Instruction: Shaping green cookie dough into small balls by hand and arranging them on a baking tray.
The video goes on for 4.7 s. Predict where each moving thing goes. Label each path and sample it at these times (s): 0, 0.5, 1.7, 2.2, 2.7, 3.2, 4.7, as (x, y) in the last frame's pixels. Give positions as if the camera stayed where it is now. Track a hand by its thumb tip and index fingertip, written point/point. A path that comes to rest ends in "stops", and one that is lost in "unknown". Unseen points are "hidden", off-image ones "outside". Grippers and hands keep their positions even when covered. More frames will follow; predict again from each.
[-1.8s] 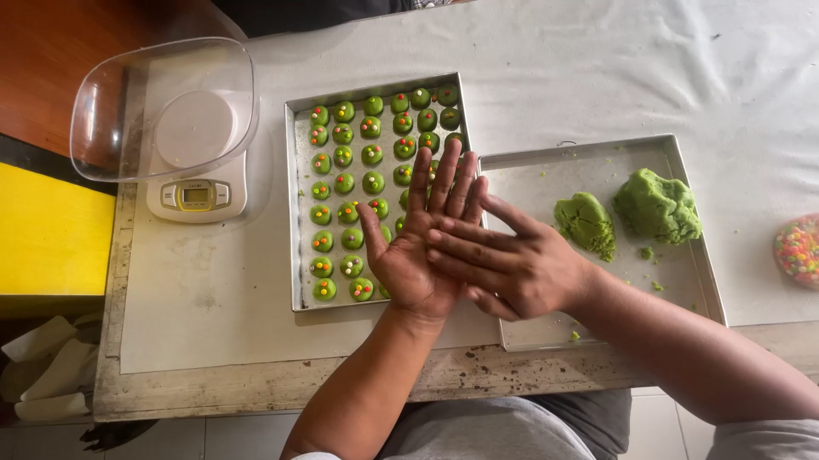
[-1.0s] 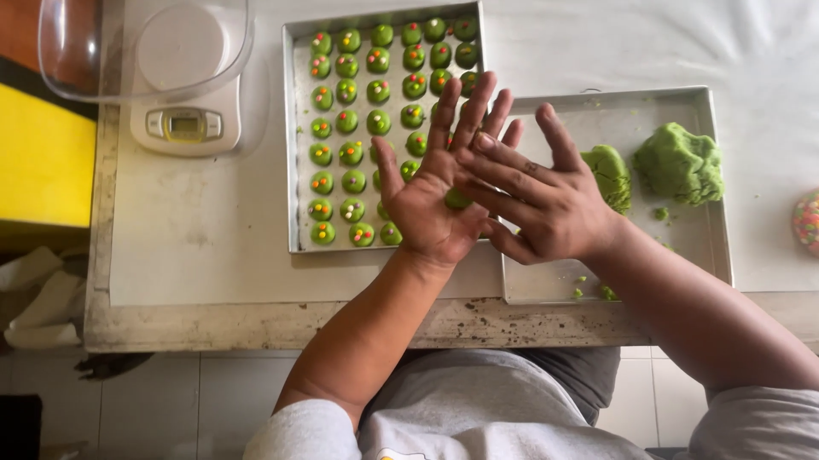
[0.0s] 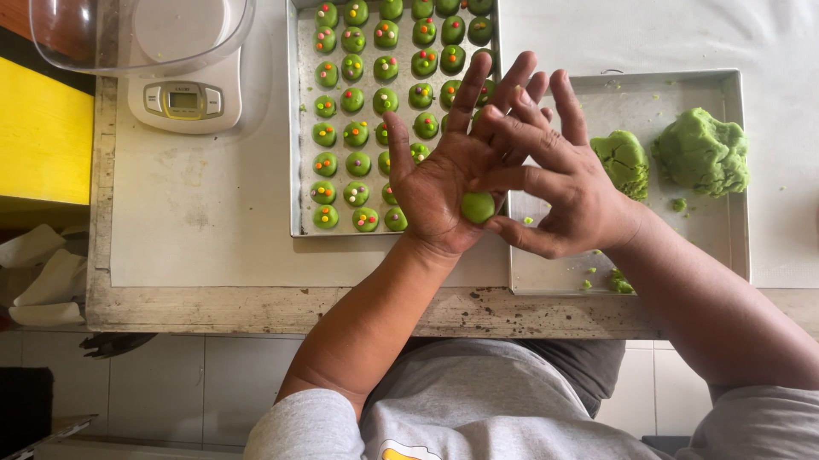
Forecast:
small green dough ball: (477, 206) (480, 198) (534, 104) (530, 100) (525, 95) stops
left hand: (387, 110)/(483, 56) (382, 109)/(479, 56) (349, 103)/(444, 40) (349, 99)/(448, 41) (344, 101)/(443, 42) (332, 110)/(417, 56) (539, 160)/(579, 141)
right hand: (488, 217)/(479, 183) (498, 215)/(466, 172) (536, 118)/(536, 95) (532, 111)/(533, 84) (530, 102)/(528, 88) (601, 119)/(600, 98) (624, 178)/(642, 160)

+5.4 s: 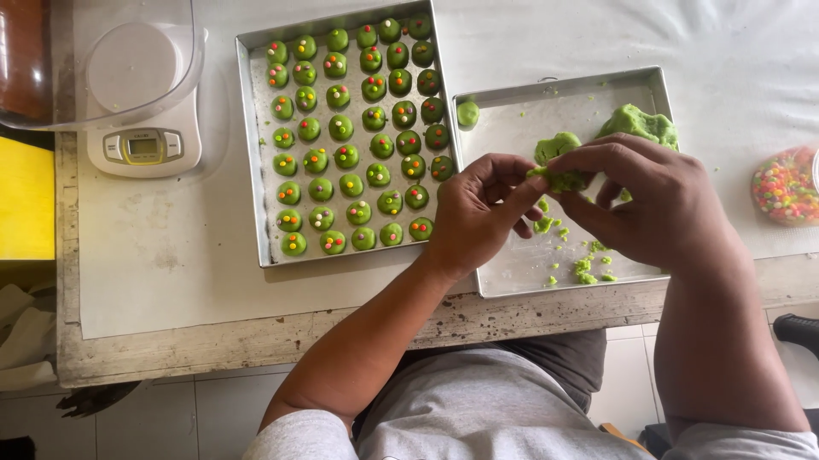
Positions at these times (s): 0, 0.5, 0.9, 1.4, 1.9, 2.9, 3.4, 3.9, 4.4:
small green dough ball: (558, 180) (557, 151) (539, 162) (562, 160) (542, 190) (486, 200) hidden hidden hidden
left hand: (541, 188)/(536, 175) (551, 183)/(531, 162) (535, 173)/(525, 162) (544, 195)/(546, 170) (532, 191)/(527, 142) (481, 177)/(493, 123) (386, 150)/(484, 107) (399, 140)/(498, 105) (348, 143)/(436, 84)
right hand: (551, 190)/(557, 169) (555, 156)/(564, 131) (543, 165)/(540, 156) (559, 160)/(558, 146) (559, 192)/(532, 173) (508, 229)/(480, 170) (481, 250)/(436, 210) (478, 276)/(431, 245) (479, 232)/(446, 198)

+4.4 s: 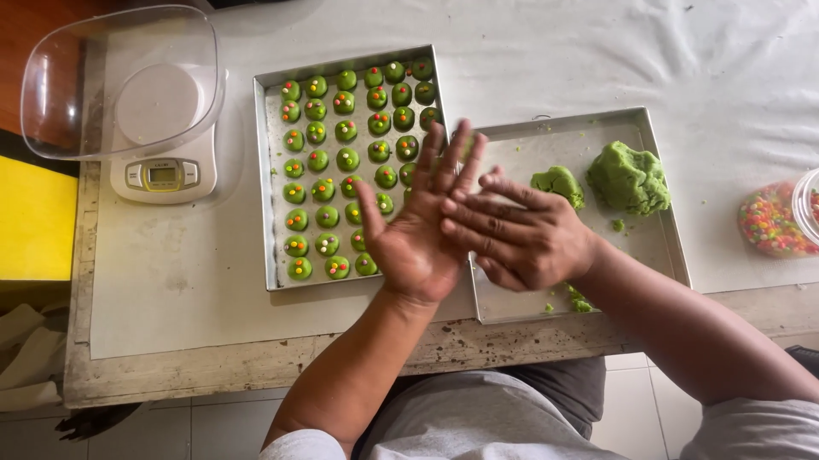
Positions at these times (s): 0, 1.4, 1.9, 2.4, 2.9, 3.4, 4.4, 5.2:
small green dough ball: hidden (435, 230) (433, 222) (430, 223) (425, 250) (425, 254) (425, 235) (463, 227)
left hand: (353, 179)/(436, 126) (346, 171)/(423, 115) (344, 171)/(419, 112) (343, 172)/(421, 114) (327, 171)/(411, 108) (335, 172)/(414, 111) (330, 175)/(408, 110) (422, 164)/(482, 151)
right hand: (477, 263)/(445, 231) (471, 290)/(448, 246) (468, 275)/(442, 220) (456, 271)/(426, 232) (470, 300)/(432, 263) (466, 286)/(430, 257) (445, 280)/(423, 245) (457, 239)/(461, 203)

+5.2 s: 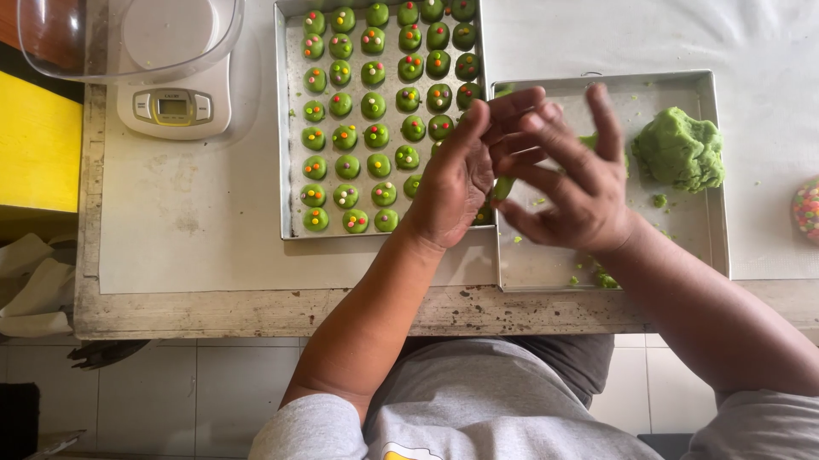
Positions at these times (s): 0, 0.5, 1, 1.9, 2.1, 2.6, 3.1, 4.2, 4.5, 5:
small green dough ball: (503, 187) (541, 144) (542, 149) (543, 140) (542, 143) (540, 137) (550, 107) (533, 101) stops
left hand: (475, 108)/(543, 99) (541, 161)/(542, 149) (533, 157)/(540, 151) (527, 147)/(528, 114) (526, 148)/(526, 111) (526, 146)/(520, 108) (491, 125)/(481, 95) (447, 118)/(449, 109) (458, 127)/(459, 117) (462, 127)/(463, 119)
right hand: (495, 199)/(503, 160) (537, 163)/(550, 121) (528, 176)/(546, 122) (534, 154)/(541, 122) (525, 159)/(552, 126) (529, 155)/(552, 128) (537, 119)/(559, 93) (527, 118)/(532, 102) (599, 109)/(599, 99) (588, 177)/(624, 143)

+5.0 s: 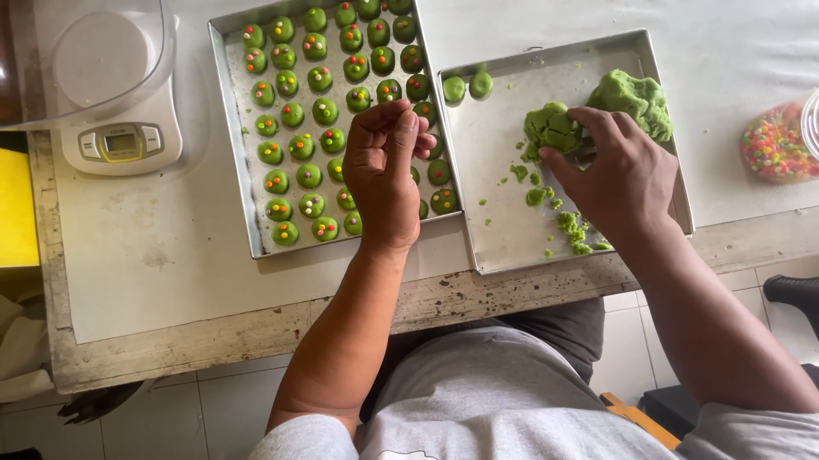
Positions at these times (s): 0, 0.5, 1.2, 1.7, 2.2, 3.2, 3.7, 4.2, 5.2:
smaller green dough lump: (553, 129) (573, 101) (560, 72) (558, 88) stops
small green dough ball: hidden hidden hidden hidden (582, 142) (495, 155) (437, 163) hidden hidden
left hand: (405, 120)/(406, 111) (401, 119)/(402, 111) (372, 146)/(418, 121) (396, 151)/(457, 142) (415, 157)/(462, 145) (369, 112)/(454, 66) (351, 112)/(425, 54) (387, 119)/(474, 75) (328, 125)/(372, 95)
right hand: (543, 151)/(571, 112) (582, 121)/(599, 86) (566, 95)/(571, 81) (560, 105)/(564, 96) (575, 151)/(585, 131) (458, 215)/(434, 180) (478, 206)/(443, 182) (473, 247)/(423, 200) (514, 149)/(500, 148)

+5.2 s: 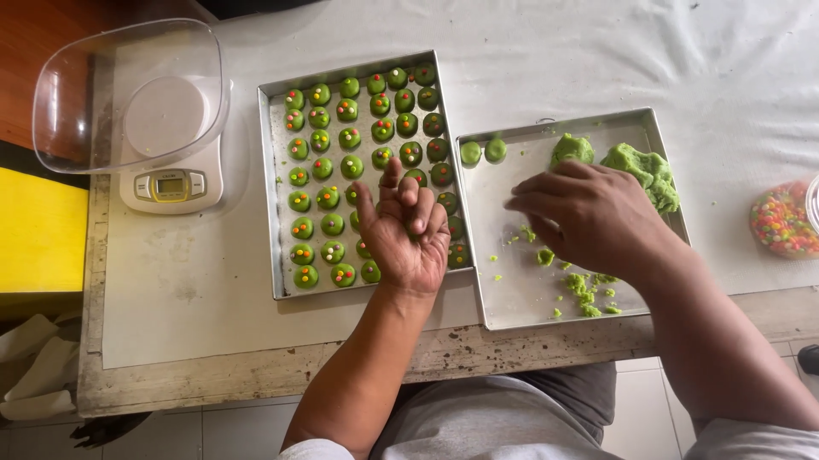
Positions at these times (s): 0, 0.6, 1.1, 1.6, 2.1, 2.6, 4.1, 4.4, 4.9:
small green dough ball: hidden (426, 220) (438, 223) (439, 222) (439, 222) (439, 221) (414, 237) stops
left hand: (354, 184)/(396, 161) (413, 182)/(415, 159) (404, 172)/(428, 161) (352, 173)/(405, 140) (377, 188)/(456, 145) (338, 184)/(407, 124) (331, 196)/(390, 139) (334, 195)/(394, 138) (326, 195)/(386, 132)
right hand: (523, 216)/(511, 214) (541, 225)/(530, 216) (506, 225)/(499, 213) (440, 266)/(411, 226) (442, 259)/(415, 209) (462, 243)/(431, 207) (440, 275)/(410, 232) (440, 294)/(407, 250) (444, 278)/(416, 228)

